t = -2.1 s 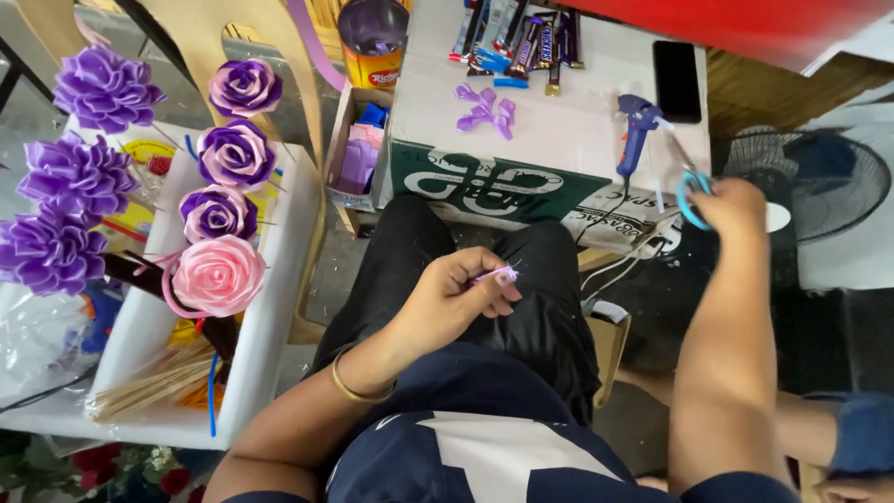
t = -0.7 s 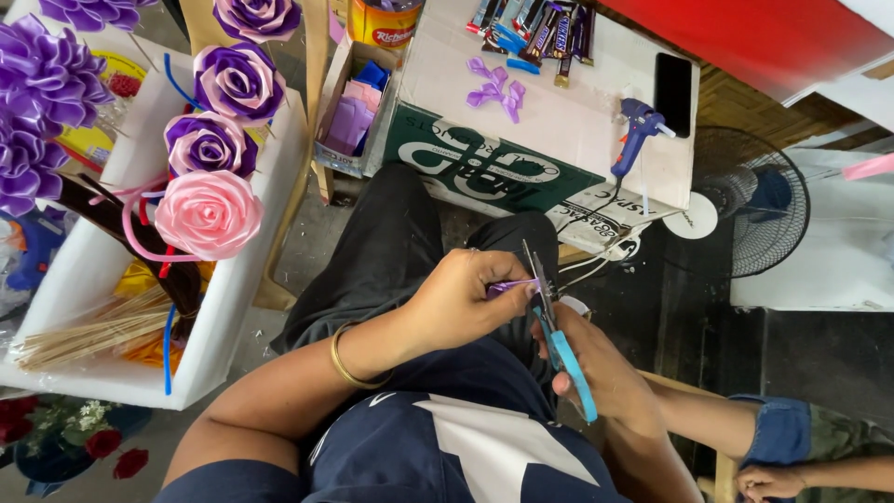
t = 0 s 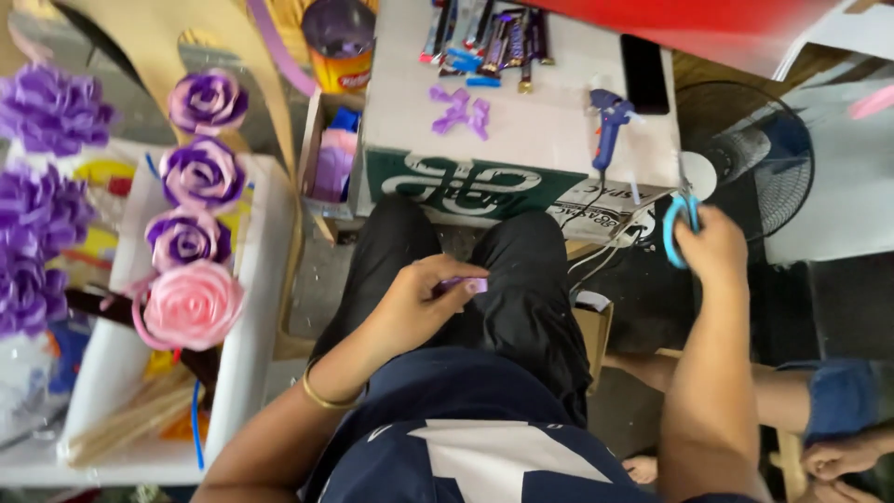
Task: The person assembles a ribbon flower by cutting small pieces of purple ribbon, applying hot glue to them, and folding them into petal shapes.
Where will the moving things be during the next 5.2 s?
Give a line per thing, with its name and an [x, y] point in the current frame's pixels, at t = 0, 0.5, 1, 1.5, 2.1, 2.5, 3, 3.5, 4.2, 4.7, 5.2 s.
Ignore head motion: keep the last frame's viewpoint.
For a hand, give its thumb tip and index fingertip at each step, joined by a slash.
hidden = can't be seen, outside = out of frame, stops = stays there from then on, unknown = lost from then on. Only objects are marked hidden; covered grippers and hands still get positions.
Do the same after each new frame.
blue-handled scissors: [683, 212] [632, 190] [648, 207] stops
folded purple ribbon petal: [469, 285] [453, 270] [488, 282] [468, 285] [469, 190] [471, 171] stops
purple ribbon piece: hidden hidden hidden hidden hidden hidden hidden hidden [452, 281] [485, 294] [503, 294]
left hand: [469, 283]/[485, 273] [449, 265]/[461, 251] [487, 274]/[505, 259] [469, 281]/[477, 269] [404, 243]/[404, 232] [345, 233]/[335, 231] [325, 219]/[326, 224] [326, 207]/[330, 211] [455, 283]/[453, 283] [490, 291]/[489, 290] [493, 273]/[491, 294]
right hand: [673, 217]/[690, 220] [632, 202]/[648, 187] [500, 289]/[490, 285] [481, 287]/[491, 302] [480, 194]/[479, 187] [487, 237]/[495, 242] [494, 272]/[518, 249] [491, 267]/[515, 247] [475, 279]/[466, 263] [502, 279]/[503, 270] [531, 279]/[508, 281]

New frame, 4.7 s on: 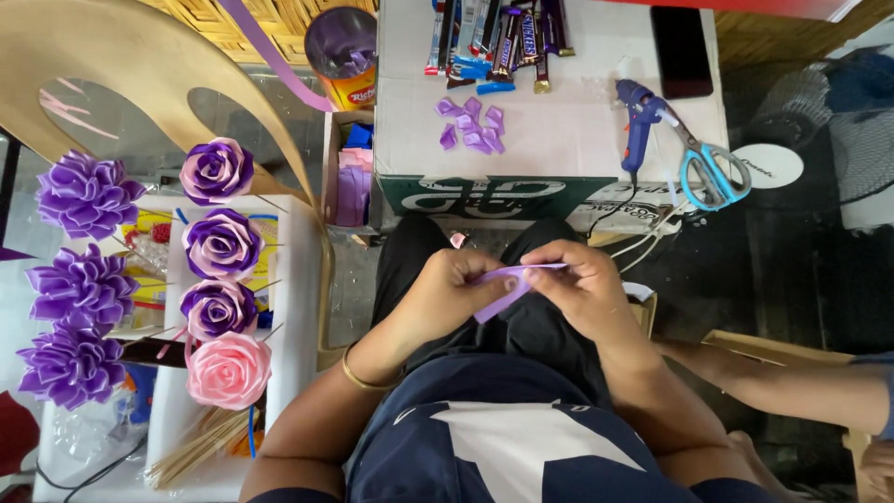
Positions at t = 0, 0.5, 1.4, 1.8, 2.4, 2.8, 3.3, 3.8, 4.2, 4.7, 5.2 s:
purple ribbon piece: [508, 288] [525, 290] [535, 289] [538, 289] [538, 288] [528, 286] [529, 285] [526, 287] [528, 287] [524, 304] [527, 321]
left hand: [512, 285]/[512, 283] [513, 267]/[513, 288] [524, 270]/[528, 283] [527, 275]/[534, 281] [526, 268]/[538, 265] [518, 262]/[529, 260] [514, 267]/[527, 265] [513, 266]/[524, 271] [513, 274]/[520, 274] [509, 277]/[510, 275] [505, 317]/[510, 317]
right hand: [526, 271]/[527, 259] [556, 272]/[529, 278] [539, 276]/[544, 279] [542, 274]/[549, 268] [538, 272]/[529, 262] [557, 309]/[526, 254] [533, 269]/[533, 260] [526, 281]/[526, 269] [532, 278]/[534, 272] [524, 298]/[528, 293] [522, 304]/[520, 299]

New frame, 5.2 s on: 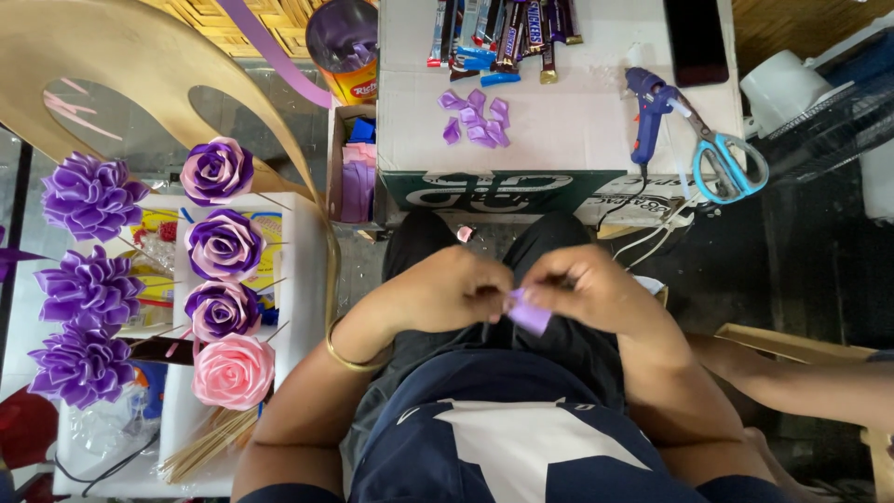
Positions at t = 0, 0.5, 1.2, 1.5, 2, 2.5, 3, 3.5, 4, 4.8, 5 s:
purple ribbon piece: [528, 312] [526, 255] [536, 271] [540, 284] [536, 275] [527, 265] [526, 261] [522, 258] [517, 255] [512, 251] [515, 258]
blue hot glue gun: [650, 106] [650, 106] [650, 106] [650, 106] [653, 104] [686, 131] [628, 295] [627, 293] [631, 294] [686, 135] [659, 97]
left hand: [506, 308]/[511, 308] [514, 271]/[514, 291] [529, 286]/[533, 251] [523, 281]/[527, 284] [519, 278]/[519, 277] [514, 276]/[513, 273] [514, 269]/[513, 265] [511, 267]/[517, 265] [498, 262]/[505, 262] [493, 262]/[484, 256] [505, 267]/[481, 253]
right hand: [523, 295]/[521, 290] [528, 279]/[538, 284] [534, 284]/[553, 299] [537, 288]/[546, 296] [637, 133]/[673, 135] [659, 143]/[656, 155] [607, 300]/[622, 283] [606, 300]/[622, 285] [610, 300]/[626, 290] [670, 149]/[662, 159] [646, 106]/[647, 122]

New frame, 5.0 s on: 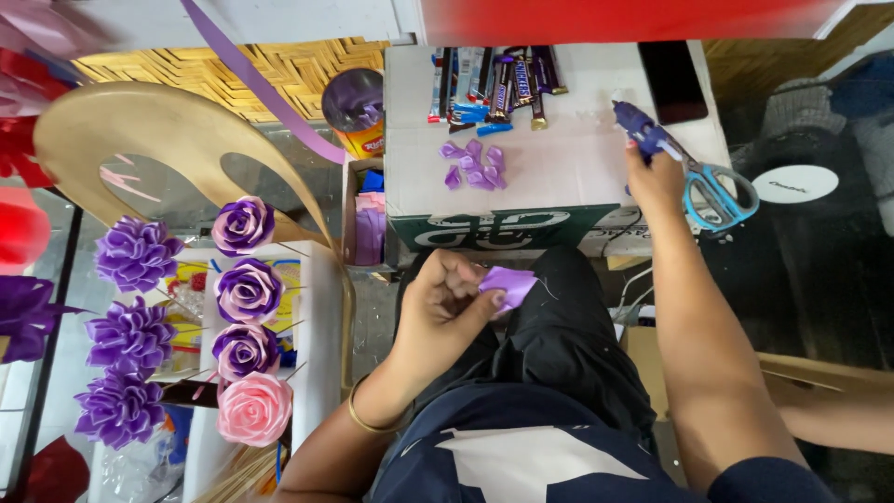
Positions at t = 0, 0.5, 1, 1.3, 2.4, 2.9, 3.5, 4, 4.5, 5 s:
purple ribbon piece: [508, 288] [533, 293] [530, 316] [534, 320] [522, 292] [536, 280] [509, 283] [498, 278] stops
blue hot glue gun: [643, 134] [638, 148] [638, 148] [638, 148] [638, 148] [638, 148] [633, 142] [658, 135] [600, 307] [596, 307]
left hand: [500, 296]/[477, 284] [529, 303]/[508, 243] [535, 297]/[537, 291] [538, 303]/[540, 299] [520, 300]/[525, 298] [401, 266]/[462, 296] [513, 291]/[515, 278] [492, 274]/[502, 276] stops
right hand: [633, 143]/[637, 157] [564, 307]/[553, 262] [529, 304]/[535, 303] [538, 308]/[542, 315] [558, 296]/[535, 265] [558, 283]/[560, 230] [631, 164]/[655, 172] [634, 144]/[633, 152] [597, 327]/[609, 304] [593, 322]/[608, 303]

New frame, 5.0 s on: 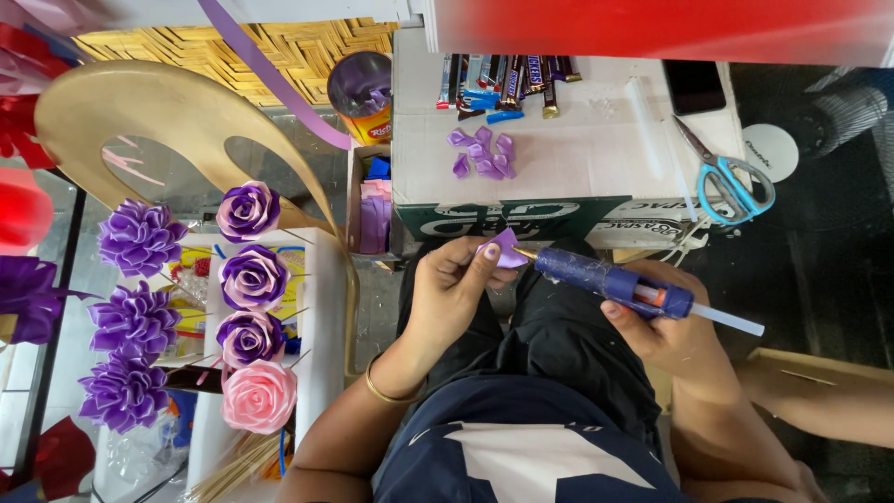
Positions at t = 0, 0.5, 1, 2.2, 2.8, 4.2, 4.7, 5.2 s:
purple ribbon piece: [504, 250] [500, 247] [501, 254] [530, 291] [527, 289] [519, 285] [499, 269] [498, 272]
blue hot glue gun: [606, 281] [612, 284] [655, 134] [646, 141] [646, 141] [644, 137] [682, 246] [627, 301]
left hand: [497, 246]/[510, 248] [492, 249]/[507, 251] [494, 256]/[505, 255] [531, 297]/[538, 291] [536, 304]/[534, 292] [522, 293]/[522, 290] [497, 276]/[497, 275] [500, 277]/[501, 279]
right hand: [602, 297]/[618, 279] [612, 310]/[619, 293] [638, 148]/[644, 165] [545, 294]/[546, 289] [548, 293]/[558, 263] [630, 155]/[663, 154] [664, 269]/[652, 268] [620, 322]/[629, 296]

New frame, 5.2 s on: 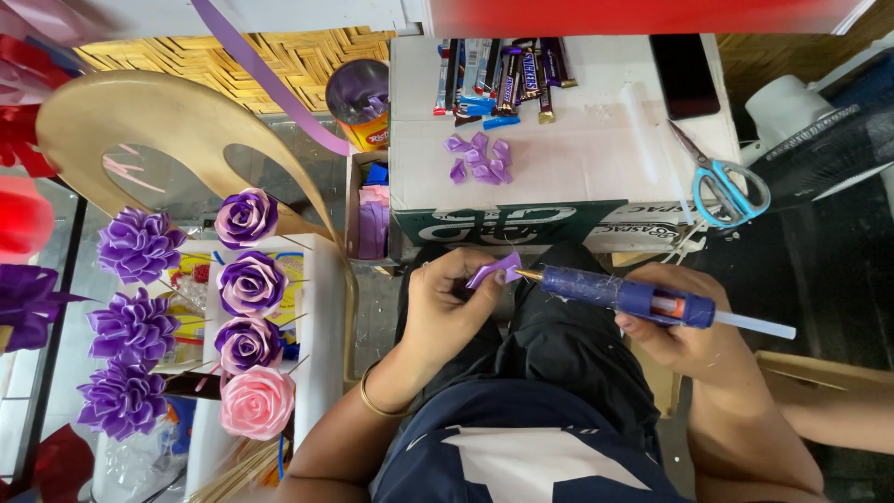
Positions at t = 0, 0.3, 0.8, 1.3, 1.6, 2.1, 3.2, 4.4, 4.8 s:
purple ribbon piece: [496, 270] [496, 270] [499, 272] [495, 268] [494, 273] [512, 296] [524, 364] [536, 386] [533, 389]
blue hot glue gun: [622, 295] [618, 296] [610, 279] [647, 128] [632, 134] stops
left hand: [498, 275]/[499, 277] [498, 276]/[499, 279] [497, 279]/[496, 280] [494, 271]/[492, 259] [492, 273]/[490, 264] [518, 295]/[520, 290] [528, 359]/[536, 346] [524, 406]/[537, 374] [533, 424]/[547, 380]
right hand: [617, 319]/[626, 293] [615, 320]/[626, 296] [608, 302]/[625, 284] [629, 139]/[633, 165] [617, 171]/[636, 176] [534, 304]/[531, 287] [547, 394]/[543, 378] [558, 387]/[564, 397] [554, 391]/[561, 402]

